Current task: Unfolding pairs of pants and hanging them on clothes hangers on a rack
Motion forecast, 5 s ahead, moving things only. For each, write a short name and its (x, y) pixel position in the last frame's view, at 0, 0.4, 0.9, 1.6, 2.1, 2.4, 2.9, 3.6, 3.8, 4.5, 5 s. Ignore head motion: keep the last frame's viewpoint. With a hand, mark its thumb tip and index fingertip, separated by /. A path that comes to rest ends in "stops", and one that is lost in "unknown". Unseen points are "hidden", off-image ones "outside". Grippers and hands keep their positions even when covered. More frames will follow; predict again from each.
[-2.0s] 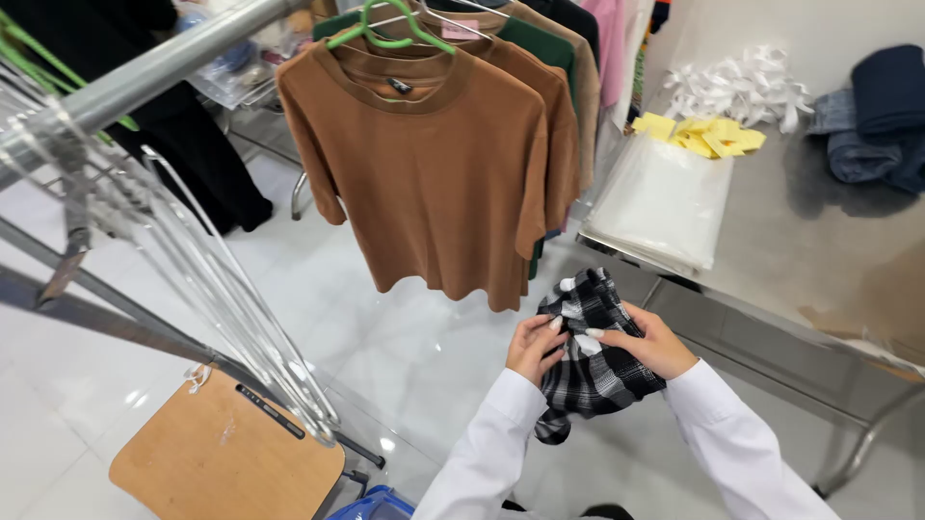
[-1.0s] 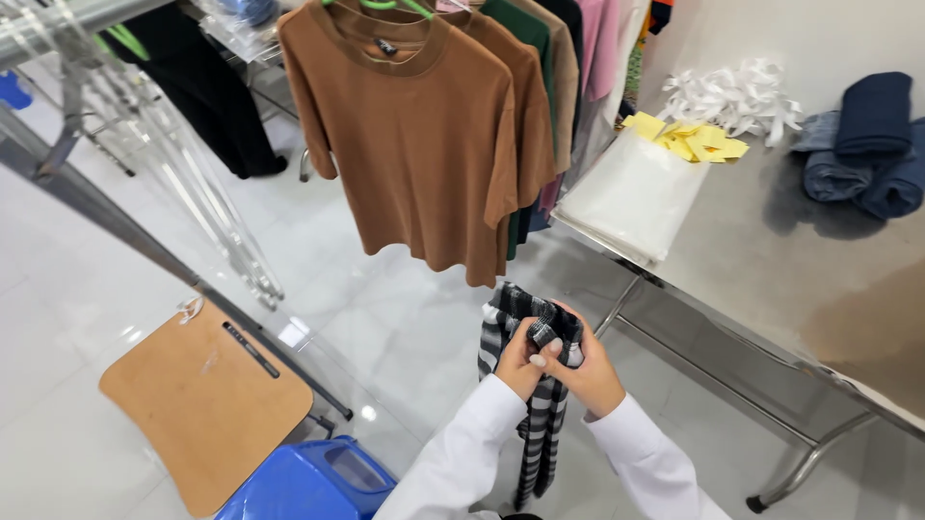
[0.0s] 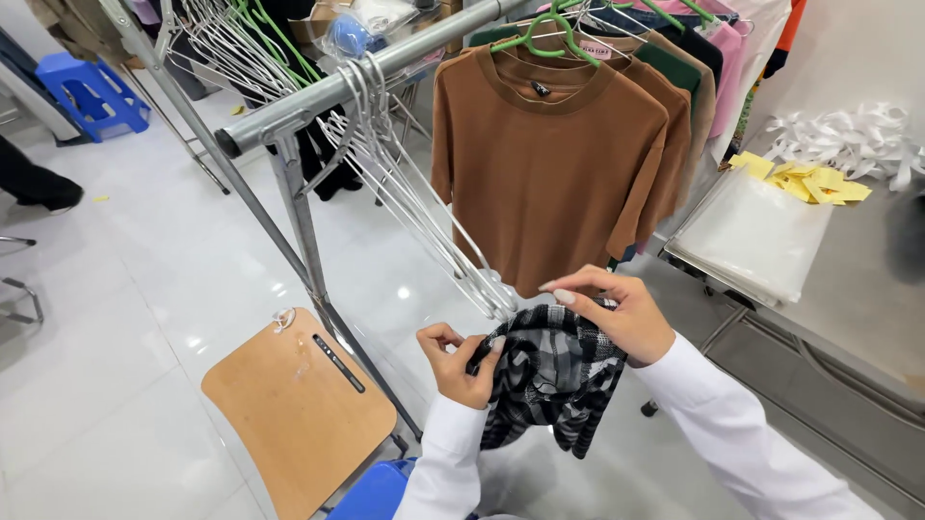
black and white plaid pants: (549, 376) (522, 390) (511, 370) (497, 325) (514, 332) (515, 352) (603, 400) (722, 487) (736, 477) (734, 488) (691, 470)
silver wire hanger: hidden hidden (401, 201) (401, 195) (403, 195) (405, 172) (532, 270) (873, 469) outside outside (891, 469)
left hand: (498, 339)/(488, 342) (514, 328)/(502, 329) (491, 298)/(488, 304) (459, 285)/(468, 282) (447, 279)/(453, 278) (456, 283)/(465, 285) (572, 309)/(576, 306) (686, 397)/(686, 383) (629, 372)/(632, 366) (667, 417)/(684, 410) (645, 382)/(646, 378)
right hand: (557, 295)/(547, 287) (517, 306)/(515, 291) (527, 265)/(523, 240) (492, 242)/(502, 240) (527, 232)/(544, 238) (529, 228)/(546, 240) (650, 337)/(660, 344) (847, 411)/(799, 436) outside/(911, 453) outside (859, 461)/(843, 494)

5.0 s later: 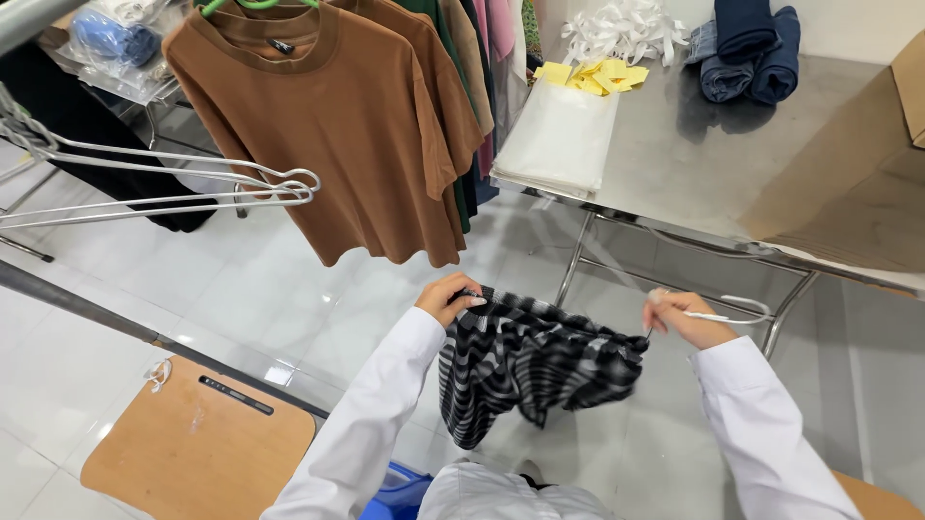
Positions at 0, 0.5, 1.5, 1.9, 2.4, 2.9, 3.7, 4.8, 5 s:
black and white plaid pants: (535, 358) (569, 360) (558, 333) (550, 319) (527, 312) (485, 259) (304, 136) (324, 156) (324, 156)
silver wire hanger: (643, 296) (611, 309) (574, 272) (567, 261) (520, 233) (446, 166) (259, 24) (266, 34) (266, 34)
left hand: (481, 299)/(482, 294) (472, 280)/(470, 274) (483, 288)/(475, 276) (467, 280)/(458, 271) (436, 268)/(427, 259) (389, 183)/(377, 161) (323, 107)/(300, 84) (534, 147)/(535, 144) (630, 157)/(632, 155)
right hand: (650, 298)/(647, 328) (621, 306)/(637, 334) (565, 261)/(583, 279) (613, 268)/(601, 240) (586, 238)/(577, 242) (551, 179)/(544, 183) (371, 63)/(370, 68) (698, 164)/(689, 166) (799, 188)/(787, 189)

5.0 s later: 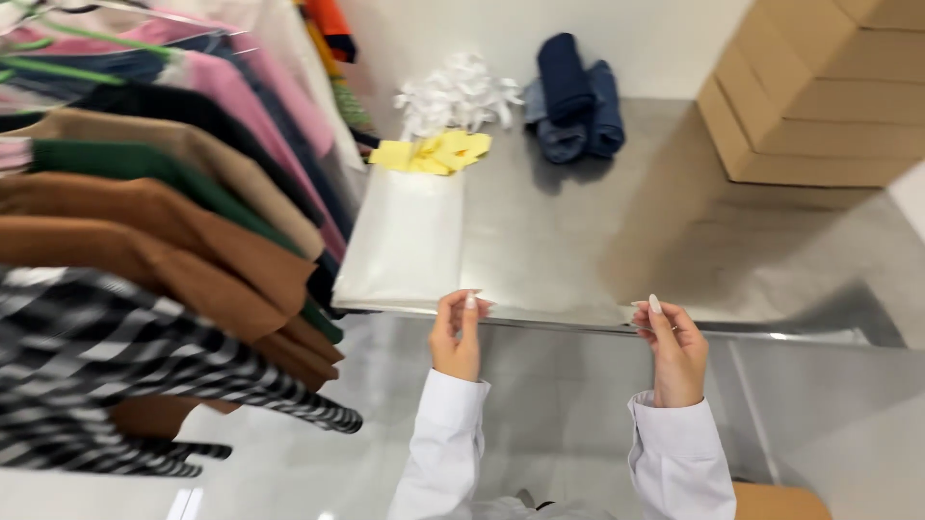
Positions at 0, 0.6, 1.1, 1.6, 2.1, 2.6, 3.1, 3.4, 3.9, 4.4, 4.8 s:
navy track pants with white stripes: (564, 78) (564, 78) (564, 78) (558, 77) (556, 126) (570, 248) (585, 317) (539, 347) (441, 421) outside outside
left hand: (473, 300)/(475, 293) (550, 210)/(553, 208) (492, 142)/(492, 143) (493, 150)/(488, 161) (521, 147)/(532, 163) (556, 213)/(547, 231) (555, 304)/(544, 301) (480, 337)/(472, 333) (306, 438)/(299, 435) (391, 493)/(377, 447) (356, 499)/(370, 453)
right hand: (654, 305)/(643, 304) (709, 243)/(704, 242) (623, 152)/(616, 173) (553, 111)/(593, 106) (604, 139)/(604, 151) (637, 253)/(586, 271) (628, 309)/(580, 320) (617, 350)/(575, 351) (482, 391)/(468, 379) (370, 519)/(413, 429) (394, 519)/(410, 454)

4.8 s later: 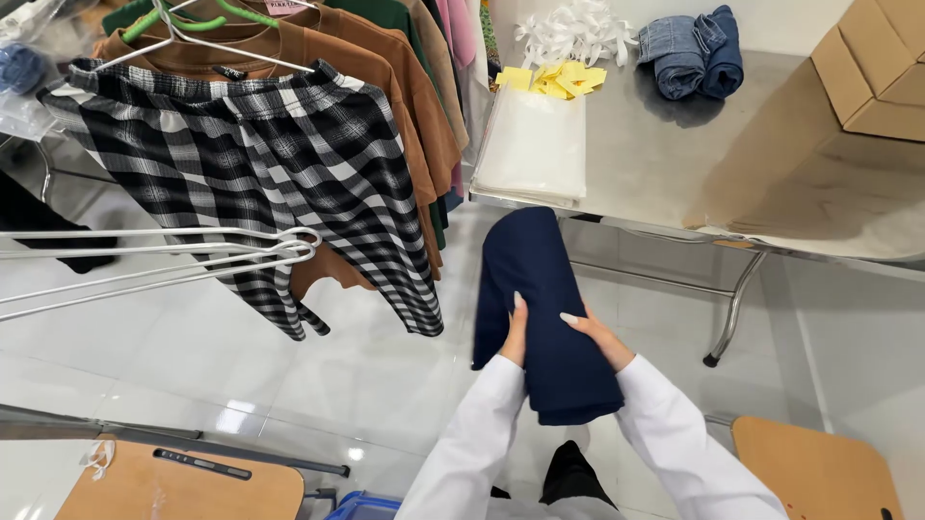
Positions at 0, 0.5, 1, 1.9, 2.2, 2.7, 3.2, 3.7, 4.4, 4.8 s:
navy track pants with white stripes: (546, 315) (522, 315) (544, 322) (544, 329) (530, 332) (505, 338) (481, 342) (498, 332) (522, 337) (543, 360)
left hand: (538, 292)/(529, 281) (513, 273)/(516, 284) (493, 274)/(516, 277) (503, 278)/(520, 289) (546, 288)/(520, 288) (472, 296)/(502, 300) (478, 291)/(459, 295) (467, 301)/(522, 297) (482, 296)/(465, 293) (541, 361)/(519, 302)
right hand: (561, 317)/(560, 288) (556, 304)/(552, 278) (560, 340)/(552, 316) (532, 351)/(529, 317) (543, 357)/(538, 310) (499, 349)/(496, 314) (511, 351)/(507, 295) (496, 328)/(506, 293) (570, 298)/(542, 261) (583, 271)/(572, 270)

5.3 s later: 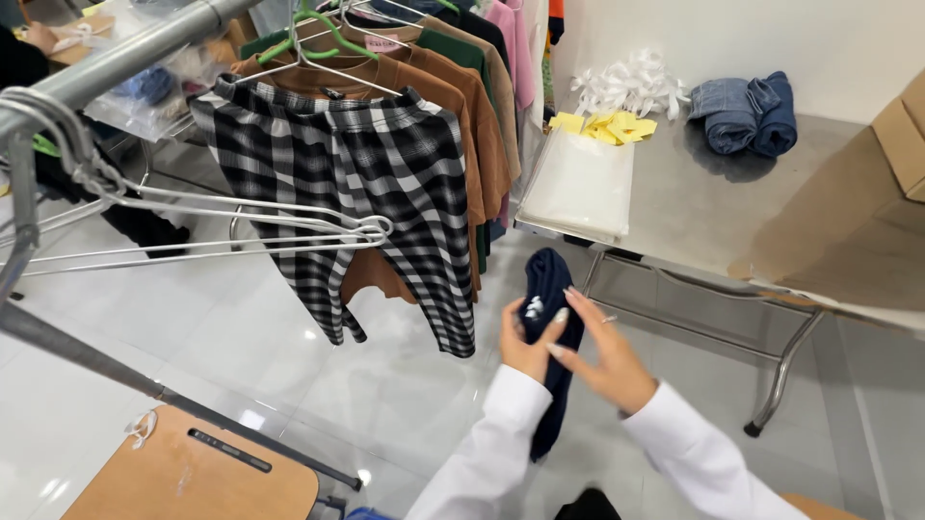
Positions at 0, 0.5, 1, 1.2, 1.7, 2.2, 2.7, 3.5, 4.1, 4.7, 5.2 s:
navy track pants with white stripes: (549, 332) (595, 326) (585, 354) (578, 381) (463, 358) (400, 306) (408, 294) (476, 298) (608, 369) (652, 407) (642, 410)
silver wire hanger: hidden hidden hidden hidden hidden (208, 210) (238, 211) (381, 134) (563, 234) (748, 289) (824, 319)
left hand: (562, 316)/(527, 298) (545, 292)/(546, 281) (495, 335)/(470, 301) (479, 340)/(456, 325) (403, 300)/(383, 286) (380, 266)/(365, 252) (378, 264)/(363, 252) (431, 286)/(419, 270) (588, 265)/(589, 281) (697, 332)/(668, 342) (691, 349)/(670, 351)
right hand: (557, 348)/(565, 297) (646, 280)/(646, 274) (672, 257)/(664, 253) (643, 298)/(632, 294) (484, 248)/(484, 247) (389, 226)/(397, 234) (416, 198)/(434, 208) (546, 176)/(533, 179) (672, 334)/(657, 341) (809, 279)/(777, 303) (829, 295)/(814, 341)

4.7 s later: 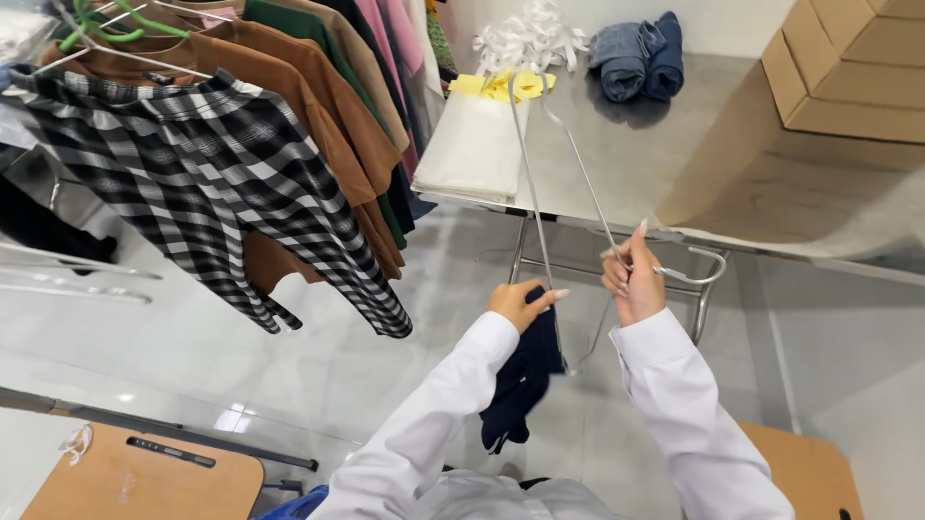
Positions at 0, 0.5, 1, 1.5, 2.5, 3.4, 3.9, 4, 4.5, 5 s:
navy track pants with white stripes: (520, 368) (513, 372) (530, 356) (573, 357) (590, 353) (425, 334) (395, 316) (379, 304) (228, 219) (134, 175)
silver wire hanger: (578, 246) (626, 269) (557, 333) (636, 297) (598, 300) (414, 273) (385, 252) (357, 239) (170, 115) (84, 84)
left hand: (556, 292)/(537, 304) (555, 308)/(540, 312) (504, 242)/(510, 257) (485, 275)/(486, 276) (531, 297)/(507, 290) (336, 294)/(313, 300) (317, 263)/(295, 265) (289, 248)/(268, 246) (199, 206)/(180, 192) (185, 195)/(181, 188)
right hand: (642, 229)/(617, 256) (656, 242)/(645, 289) (581, 311)/(587, 331) (643, 283)/(666, 307) (607, 290)/(601, 280) (584, 261)/(582, 255) (500, 253)/(509, 246) (479, 245)/(485, 242) (301, 155)/(324, 173) (220, 125)/(237, 134)

